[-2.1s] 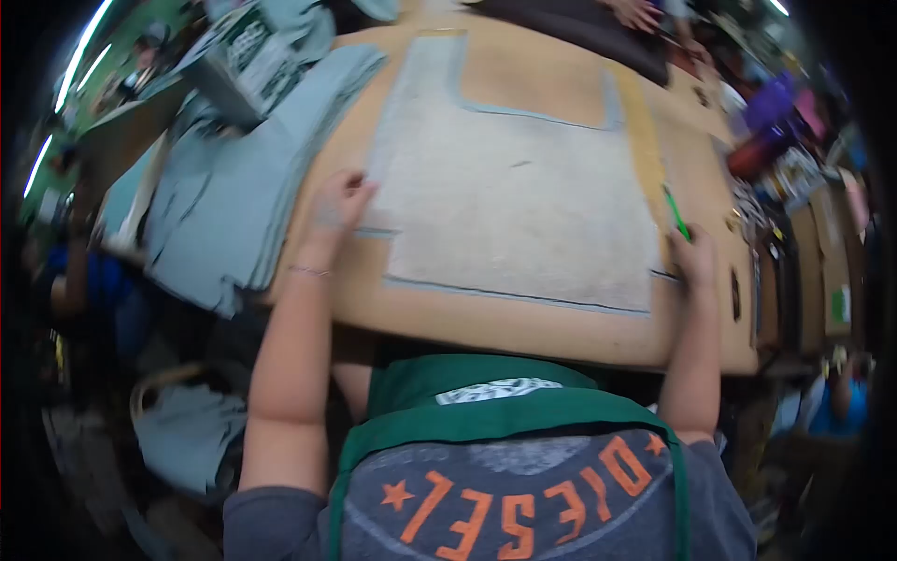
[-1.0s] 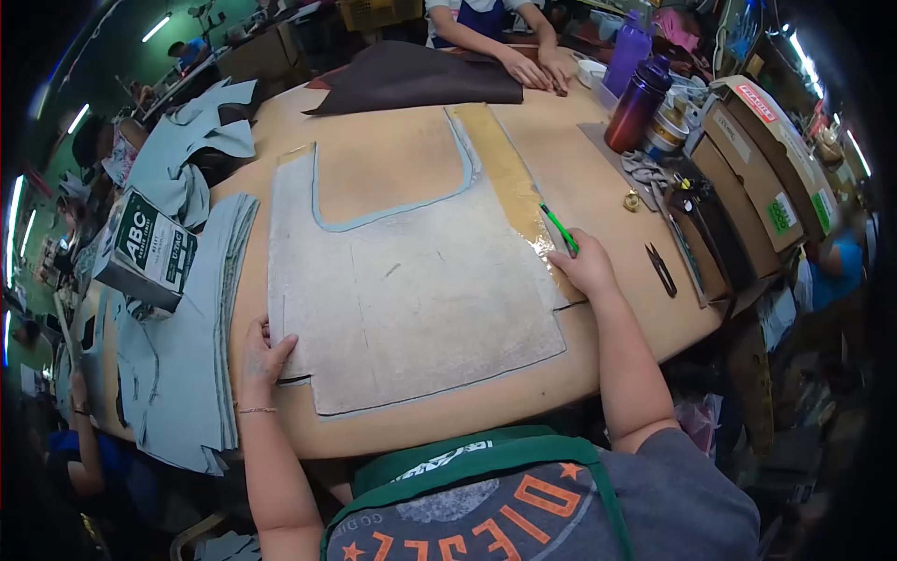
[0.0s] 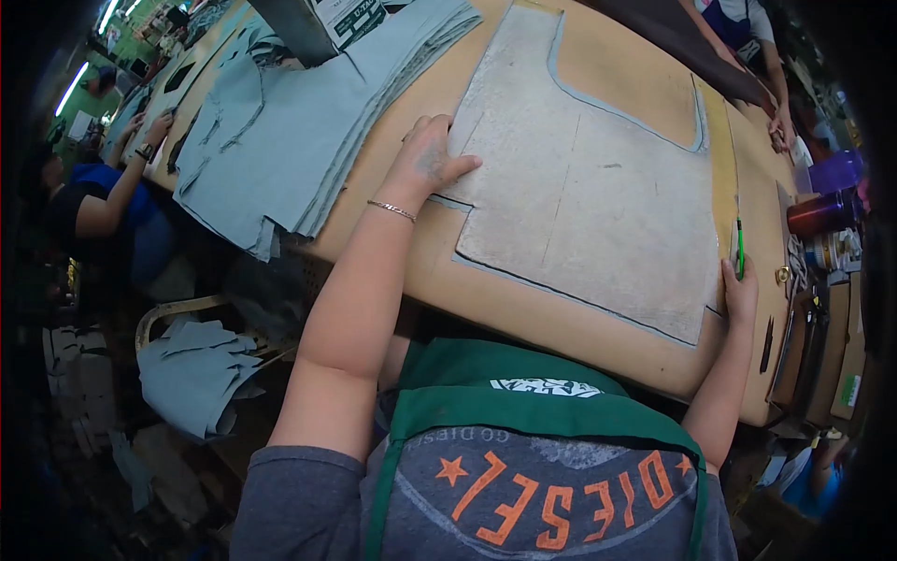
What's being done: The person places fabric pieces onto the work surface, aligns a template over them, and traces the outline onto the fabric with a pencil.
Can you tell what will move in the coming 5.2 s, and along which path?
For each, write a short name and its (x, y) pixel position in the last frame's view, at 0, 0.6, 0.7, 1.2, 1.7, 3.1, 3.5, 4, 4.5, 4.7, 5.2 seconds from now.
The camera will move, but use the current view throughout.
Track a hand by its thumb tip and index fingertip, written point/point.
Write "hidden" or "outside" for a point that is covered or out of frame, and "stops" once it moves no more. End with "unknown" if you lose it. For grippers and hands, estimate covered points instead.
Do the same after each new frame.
green pencil: (740, 248) (734, 248) (734, 248) (738, 250) (610, 173) (539, 201) (524, 263) (646, 311) (746, 359) (723, 338) (521, 249)
left hand: (471, 160)/(446, 121) (475, 160)/(459, 129) (473, 159)/(458, 128) (470, 165)/(448, 129) (455, 183)/(442, 117) (450, 187)/(441, 115) (534, 212)/(544, 143) (566, 250)/(580, 175) (567, 249)/(583, 174) (555, 223)/(558, 154) (470, 242)/(467, 165)
right hand: (726, 259)/(739, 251) (721, 262)/(734, 256) (722, 263)/(736, 256) (723, 267)/(738, 258) (577, 161)/(563, 180) (490, 204)/(501, 208) (474, 262)/(485, 259) (601, 307)/(610, 306) (716, 349)/(720, 351) (696, 323)/(701, 322) (471, 256)/(484, 257)

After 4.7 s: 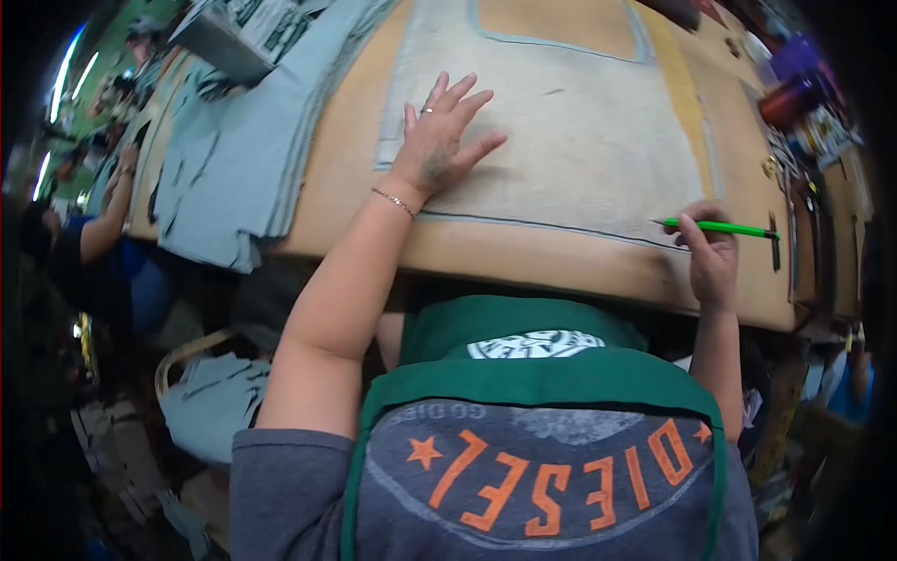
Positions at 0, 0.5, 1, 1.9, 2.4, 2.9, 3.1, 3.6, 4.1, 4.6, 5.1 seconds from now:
U-shaped cardboard template: (547, 123) (547, 123) (547, 123) (565, 140) (573, 151) (570, 167) (553, 162) (545, 154) stops
green pencil: (716, 227) (471, 187) (665, 214) (719, 149) (713, 144) (713, 171) (718, 176) (484, 10) (341, 119) (349, 112) outside
light blue fabric piece: (561, 45) (561, 45) (561, 45) (529, 43) (546, 41) (544, 57) (598, 69) (487, 48) stops
left hand: (503, 157)/(487, 91) (428, 199)/(408, 130) (427, 206)/(414, 129) (615, 60)/(614, 48) (626, 61)/(625, 56) (626, 80)/(629, 74) (568, 59)/(571, 52) (483, 71)/(463, 44) (494, 80)/(459, 46) stops
right hand: (681, 219)/(687, 217) (424, 207)/(438, 206) (626, 228)/(632, 222) (712, 167)/(724, 166) (712, 164)/(723, 160) (709, 195)/(724, 188) (709, 198)/(721, 188) (455, 29)/(459, 35) (343, 157)/(349, 147) (353, 150)/(359, 138) (406, 14)/(412, 8)

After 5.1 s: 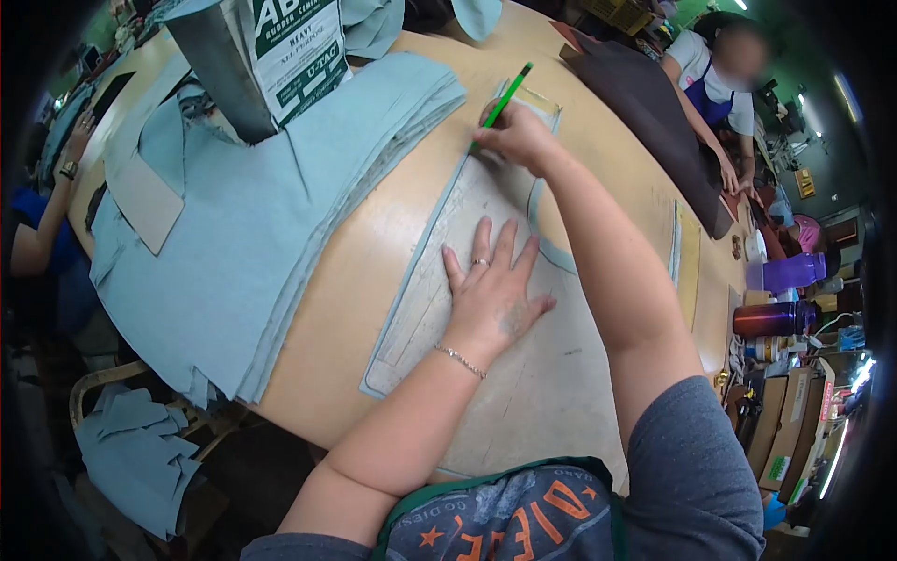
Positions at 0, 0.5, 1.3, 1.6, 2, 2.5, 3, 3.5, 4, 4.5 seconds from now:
green pencil: (502, 105) (563, 67) (364, 309) (425, 217) (524, 73) (639, 182) (641, 200) (605, 115) (547, 63) (560, 67)
left hand: (547, 303)/(529, 241) (548, 302)/(534, 238) (535, 292)/(520, 237) (551, 286)/(530, 234) (547, 305)/(526, 238) (551, 300)/(531, 238) (586, 158)/(563, 122) (546, 124)/(536, 100) stops
right hand: (474, 137)/(482, 128) (529, 65)/(536, 68) (350, 361)/(358, 343) (406, 258)/(414, 244) (498, 88)/(505, 84) (620, 166)/(621, 173) (623, 184)/(623, 189) (573, 108)/(579, 112) (520, 69)/(526, 69) (534, 78)/(540, 78)

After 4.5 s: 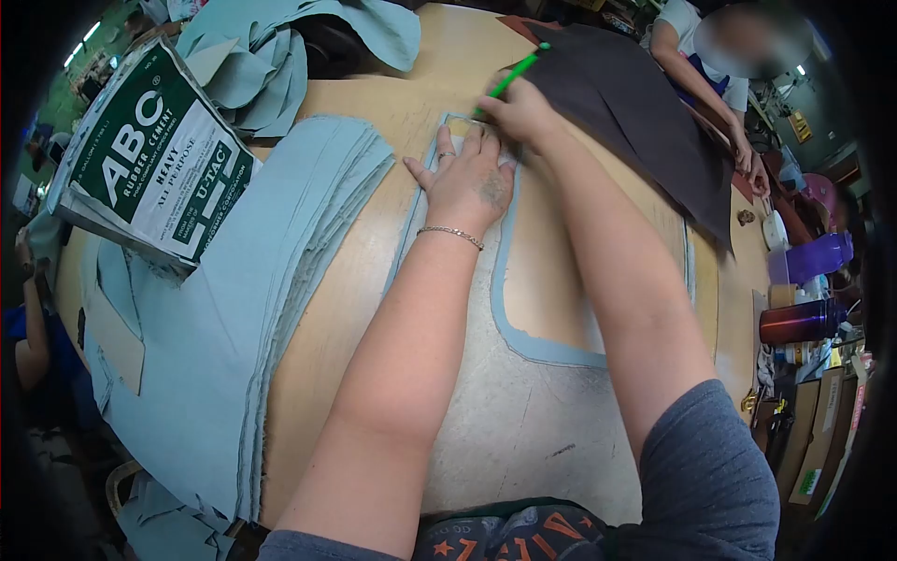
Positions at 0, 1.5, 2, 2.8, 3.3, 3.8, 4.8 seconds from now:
green pencil: (512, 79) (682, 364) (728, 288) (713, 228) (574, 122) (566, 335) (724, 204)
right hand: (482, 102)/(490, 98) (642, 368)/(647, 363) (703, 301)/(708, 295) (691, 213)/(691, 217) (537, 122)/(547, 126) (511, 346)/(523, 335) (701, 202)/(704, 201)

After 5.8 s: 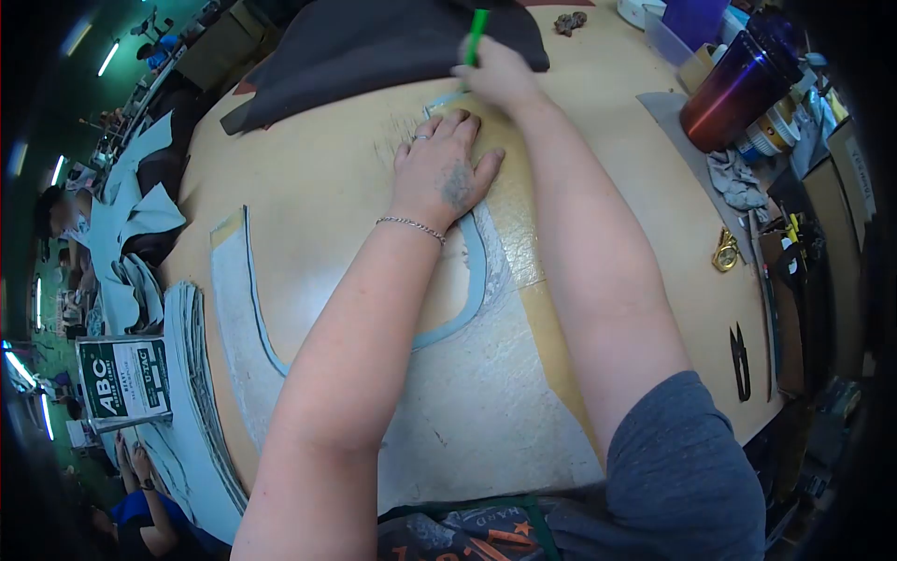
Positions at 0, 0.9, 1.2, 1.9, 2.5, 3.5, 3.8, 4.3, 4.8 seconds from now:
green pencil: (475, 42) (595, 135) (556, 80) (650, 292) (616, 224) (679, 385) (587, 143) (695, 551) (727, 468)
left hand: (497, 154)/(472, 119) (513, 189)/(482, 136) (517, 193)/(483, 129) (539, 310)/(518, 234) (540, 298)/(521, 231) (597, 460)/(583, 376) (596, 458)/(582, 376) (593, 461)/(584, 385) (284, 493)/(267, 478)
right hand: (457, 68)/(470, 59) (556, 153)/(566, 147) (527, 107)/(537, 96) (609, 293)/(619, 287) (590, 250)/(599, 230) (637, 402)/(651, 393) (560, 177)/(574, 167) (656, 545)/(664, 542) (692, 474)/(693, 463)

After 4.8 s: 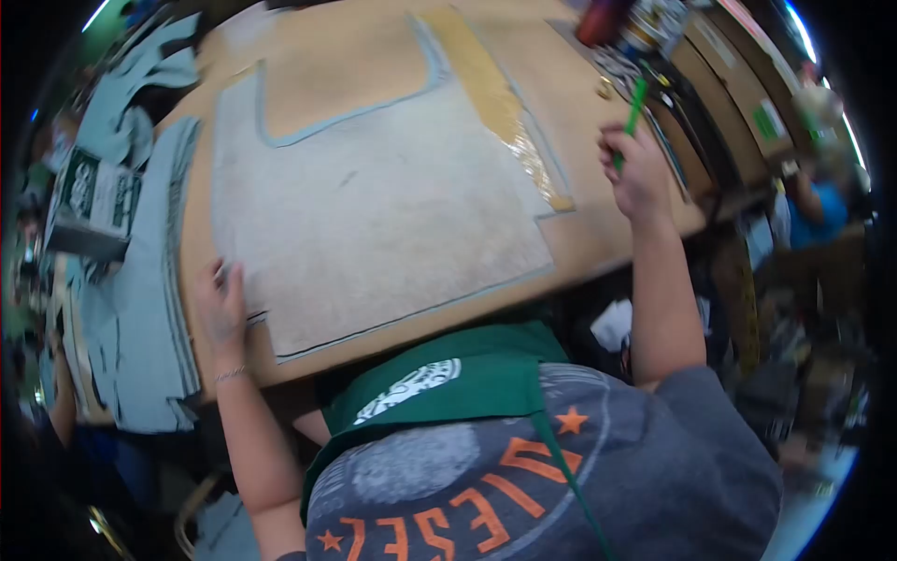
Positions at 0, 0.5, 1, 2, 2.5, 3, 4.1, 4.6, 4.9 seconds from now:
U-shaped cardboard template: (376, 208) (378, 203) (343, 224) (457, 196) (452, 168) hidden (461, 204) (455, 208) (457, 210)
green pencil: (631, 123) (558, 134) (504, 183) (611, 142) (622, 141) hidden (578, 137) stops
light blue fabric piece: (350, 115) (350, 115) (350, 115) (263, 254) (152, 316) hidden (187, 551) stops
left hand: (236, 266)/(220, 258) (217, 263)/(218, 262) (177, 300)/(189, 285) (244, 264)/(211, 266) (85, 302)/(86, 283) unknown
right hand: (608, 135)/(604, 130) (553, 163)/(560, 163) (513, 215)/(534, 189) (611, 152)/(625, 154) (607, 146)/(618, 128) unknown

